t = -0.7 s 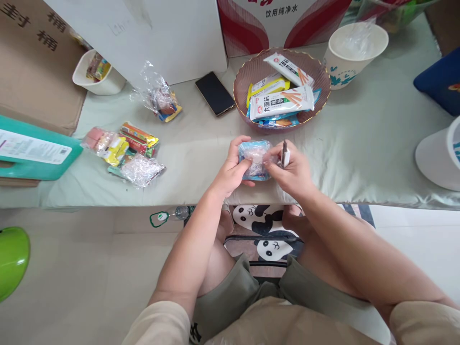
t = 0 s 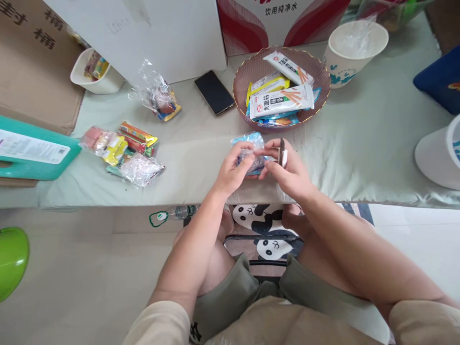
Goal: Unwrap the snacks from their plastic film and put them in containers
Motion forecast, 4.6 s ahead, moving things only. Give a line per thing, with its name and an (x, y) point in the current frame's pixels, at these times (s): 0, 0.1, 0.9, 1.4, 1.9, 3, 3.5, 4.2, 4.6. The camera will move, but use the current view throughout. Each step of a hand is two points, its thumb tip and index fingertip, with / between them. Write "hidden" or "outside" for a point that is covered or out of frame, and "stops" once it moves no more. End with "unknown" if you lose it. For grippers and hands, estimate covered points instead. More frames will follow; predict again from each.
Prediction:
blue snack packets: (250, 155) (246, 153) (249, 144) (214, 137) (247, 160) (255, 162) (255, 152) (256, 171) (262, 157)
clear plastic film: (250, 156) (248, 154) (251, 146) (217, 139) (249, 161) (266, 164) (260, 155) (247, 199) (275, 151)
white utility knife: (282, 154) (278, 157) (263, 166) (256, 170) (295, 157) hidden (310, 172) stops
left hand: (255, 151)/(255, 152) (248, 147)/(250, 151) (251, 148)/(250, 143) (216, 136)/(210, 131) (246, 158)/(245, 152) (255, 163)/(252, 154) (242, 140)/(254, 146) (258, 155)/(255, 156) (271, 181)/(261, 152)
right hand: (260, 162)/(262, 152) (260, 162)/(261, 152) (253, 153)/(255, 172) (248, 171)/(254, 186) (282, 164)/(282, 151) (291, 150)/(291, 153) (275, 167)/(269, 170) (274, 163)/(274, 158) (295, 128)/(285, 140)

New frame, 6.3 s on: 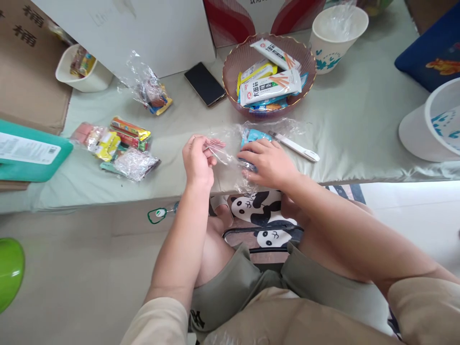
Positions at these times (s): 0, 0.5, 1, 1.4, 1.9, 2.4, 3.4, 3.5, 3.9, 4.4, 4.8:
blue snack packets: (255, 146) (251, 150) (252, 149) (255, 149) (283, 140) (310, 135) (245, 80) stops
clear plastic film: (241, 157) (241, 159) (244, 161) (250, 163) (261, 159) (264, 162) (263, 162) (263, 162) (252, 155) (246, 161) (241, 158)
left hand: (209, 135)/(206, 143) (211, 142)/(214, 143) (223, 168)/(231, 143) (240, 161)/(244, 153) (244, 167)/(253, 151) (240, 170)/(247, 150) (239, 170)/(247, 149) (242, 170)/(248, 147) (237, 160)/(229, 140) (219, 153)/(213, 138) (202, 155)/(203, 154)
right hand: (245, 168)/(238, 158) (248, 153)/(245, 147) (254, 161)/(248, 135) (252, 161)/(247, 135) (283, 150)/(269, 126) (320, 137)/(309, 113) (301, 75)/(295, 50) (301, 92)/(290, 72) (259, 186)/(242, 174) (272, 194)/(269, 195) (265, 189)/(265, 192)

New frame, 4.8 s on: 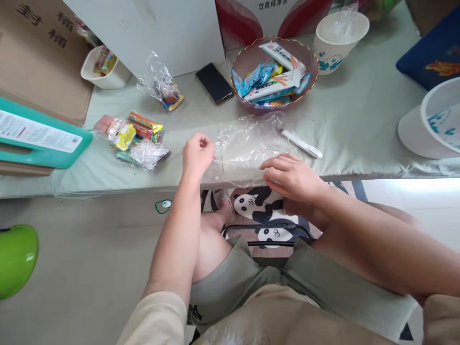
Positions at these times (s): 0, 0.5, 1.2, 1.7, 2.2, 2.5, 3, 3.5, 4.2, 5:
clear plastic film: (246, 150) (243, 152) (259, 149) (257, 153) (253, 154) (251, 149) (246, 152) (262, 146) (262, 170) (268, 146)
left hand: (209, 147)/(210, 145) (201, 154)/(198, 152) (226, 172)/(230, 159) (219, 149)/(218, 150) (213, 142)/(209, 144) (211, 135)/(210, 138) (211, 145)/(207, 136) (235, 174)/(240, 170) (228, 172)/(248, 163) (247, 157)/(246, 166)
right hand: (267, 178)/(266, 182) (278, 179)/(276, 181) (299, 130)/(307, 134) (291, 139)/(297, 136) (291, 135)/(295, 135) (284, 152)/(282, 140) (263, 178)/(258, 167) (286, 161)/(275, 159) (273, 178)/(277, 181) (278, 158)/(283, 144)

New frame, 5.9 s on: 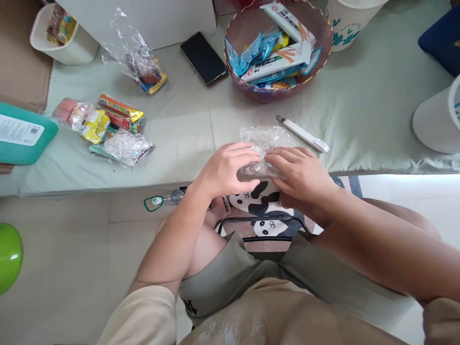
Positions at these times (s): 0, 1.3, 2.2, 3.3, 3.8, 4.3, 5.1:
clear plastic film: (263, 150) (252, 152) (262, 149) (287, 93) (347, 65) outside hidden
left hand: (254, 178)/(260, 167) (236, 152)/(240, 152) (256, 154)/(246, 148) (298, 106)/(259, 97) (338, 72)/(310, 77) outside (330, 24)/(338, 23)
right hand: (273, 173)/(262, 163) (260, 165)/(251, 153) (264, 150)/(264, 146) (306, 84)/(314, 67) (412, 41)/(408, 42) (429, 39)/(414, 48) (403, 53)/(394, 63)

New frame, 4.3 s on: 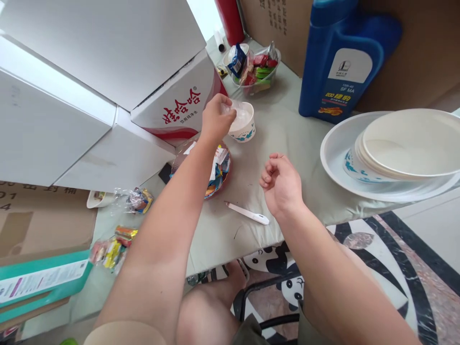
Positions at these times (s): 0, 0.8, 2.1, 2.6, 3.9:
clear plastic film: (239, 114) hidden hidden hidden (206, 166)
white utility knife: (248, 214) (248, 214) (248, 214) (248, 214) (205, 240)
red-brown snack packet: hidden hidden (128, 272) (132, 272) (185, 241)
clear plastic film: hidden hidden (129, 272) (134, 271) (187, 241)
left hand: (234, 116)/(233, 110) (240, 130)/(244, 128) (146, 266)/(128, 263) (145, 271)/(137, 269) (196, 250)/(187, 225)
right hand: (268, 164)/(272, 158) (268, 163)/(275, 159) (174, 257)/(172, 256) (178, 262)/(175, 260) (199, 244)/(210, 239)

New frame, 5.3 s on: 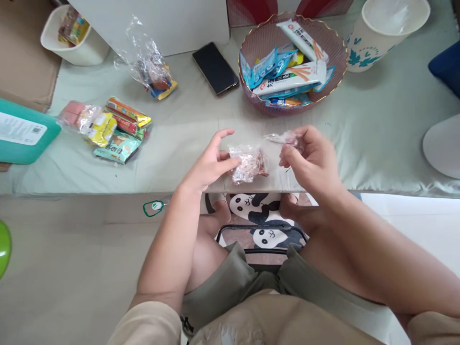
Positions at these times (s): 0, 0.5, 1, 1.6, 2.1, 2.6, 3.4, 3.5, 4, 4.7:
red-brown snack packet: (249, 164) (246, 152) (244, 152) (255, 150) (257, 154) (255, 154) (256, 154) (255, 154) (252, 149) (254, 153)
clear plastic film: (252, 161) (265, 150) (246, 146) (248, 150) (249, 151) (254, 154) (253, 152) (253, 152) (257, 141) (262, 167)
left hand: (243, 162)/(235, 132) (244, 161)/(244, 154) (200, 144)/(201, 148) (212, 146)/(216, 146) (217, 146)/(219, 132) (215, 144)/(219, 142) (214, 139)/(212, 134) (211, 134)/(211, 131) (184, 112)/(177, 118) (222, 185)/(221, 171)
right hand: (283, 149)/(286, 146) (291, 158)/(288, 134) (295, 158)/(292, 134) (282, 152)/(274, 133) (283, 151)/(278, 147) (287, 150)/(286, 152) (290, 144)/(289, 142) (290, 141)/(291, 139) (321, 128)/(325, 107) (303, 189)/(282, 188)

